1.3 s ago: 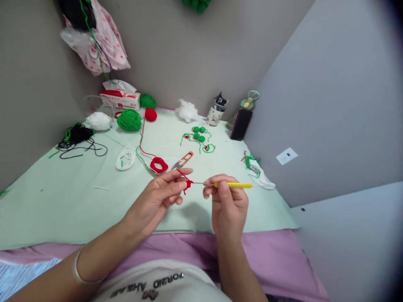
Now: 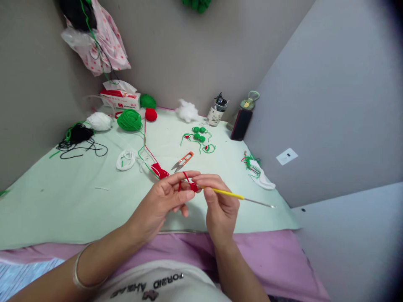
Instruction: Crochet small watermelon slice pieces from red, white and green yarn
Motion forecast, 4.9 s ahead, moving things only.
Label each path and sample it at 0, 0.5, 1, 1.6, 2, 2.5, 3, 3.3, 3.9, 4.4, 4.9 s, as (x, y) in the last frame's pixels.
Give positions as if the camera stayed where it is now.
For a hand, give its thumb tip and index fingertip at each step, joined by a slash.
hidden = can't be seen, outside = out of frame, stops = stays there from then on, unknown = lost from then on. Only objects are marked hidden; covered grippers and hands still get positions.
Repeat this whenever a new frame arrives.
yellow-handled crochet hook: (229, 194) (231, 206) (231, 192) (228, 196) (225, 208) (228, 197) (235, 189) (238, 201) (233, 191) (237, 195) (229, 222)
left hand: (198, 188)/(199, 172) (196, 183)/(197, 173) (197, 189)/(198, 174) (197, 185)/(195, 170) (197, 183)/(196, 175) (195, 182)/(194, 170) (195, 185)/(192, 172) (195, 186)/(193, 173) (197, 187)/(194, 172) (197, 186)/(191, 185) (195, 185)/(188, 183)
right hand: (208, 187)/(198, 187) (205, 192)/(197, 187) (211, 185)/(202, 185) (204, 186)/(197, 183) (201, 191)/(195, 184) (207, 189)/(201, 186) (222, 185)/(209, 185) (218, 191)/(205, 189) (220, 186)/(208, 186) (221, 189)/(208, 189) (204, 201)/(197, 192)

